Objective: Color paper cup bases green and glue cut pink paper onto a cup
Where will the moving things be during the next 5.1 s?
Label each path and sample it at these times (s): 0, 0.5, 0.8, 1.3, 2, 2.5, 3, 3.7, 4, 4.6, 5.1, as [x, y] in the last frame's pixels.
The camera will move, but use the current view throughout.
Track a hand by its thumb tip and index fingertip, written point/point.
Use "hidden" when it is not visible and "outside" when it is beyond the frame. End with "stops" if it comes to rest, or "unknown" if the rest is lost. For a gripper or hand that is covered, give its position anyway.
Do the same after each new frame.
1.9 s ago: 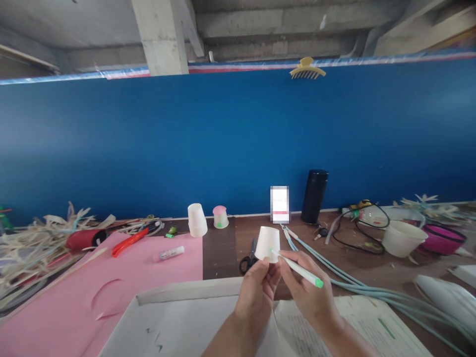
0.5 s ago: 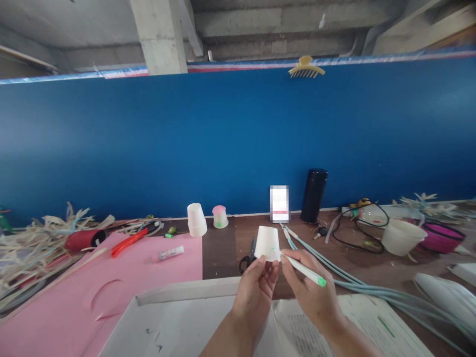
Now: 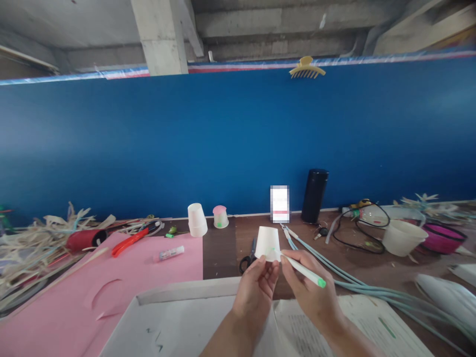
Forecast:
white paper cup: [268, 243] [266, 241] [267, 232] [266, 230] [264, 229] [265, 230] [266, 231] [267, 230] stops
white marker with green end: [304, 271] [298, 266] [295, 254] [289, 246] [288, 246] [290, 249] [292, 249] [304, 249] [308, 253] stops
left hand: [263, 258]/[266, 260] [263, 256]/[265, 256] [267, 244]/[268, 242] stops
right hand: [286, 262]/[283, 255] [283, 258]/[280, 252] [282, 248]/[279, 242] [280, 242]/[277, 239] [277, 243]/[275, 239] [278, 243]/[276, 239] [279, 244]/[277, 239] [290, 242]/[288, 235] [292, 245]/[290, 237] [289, 247]/[286, 240] [288, 246]/[285, 241]

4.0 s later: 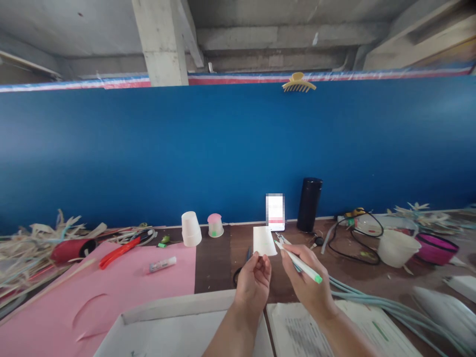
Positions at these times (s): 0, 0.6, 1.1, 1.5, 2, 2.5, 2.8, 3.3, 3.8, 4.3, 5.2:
white marker with green end: [302, 265] [299, 266] [299, 266] [298, 266] [297, 264] [296, 266] [294, 267] [308, 270] [300, 266] [299, 264] [290, 265]
right hand: [286, 256]/[283, 248] [283, 258]/[280, 251] [282, 258]/[279, 252] [282, 257]/[279, 252] [282, 257]/[279, 251] [279, 259]/[277, 254] [278, 261]/[276, 257] [286, 257]/[285, 250] [284, 258]/[282, 250] [282, 258]/[280, 251] [275, 262]/[273, 256]

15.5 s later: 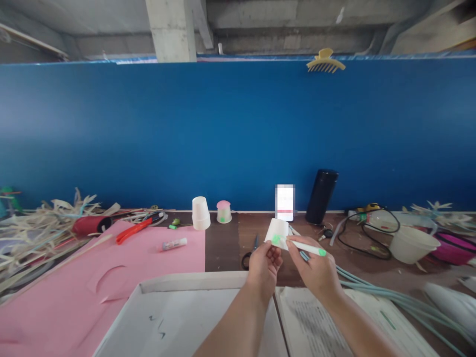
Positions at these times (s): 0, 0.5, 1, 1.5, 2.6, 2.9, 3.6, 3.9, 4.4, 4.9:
left hand: [271, 241]/[272, 242] [270, 242]/[272, 243] [269, 241]/[271, 242] [281, 244]/[279, 241] stops

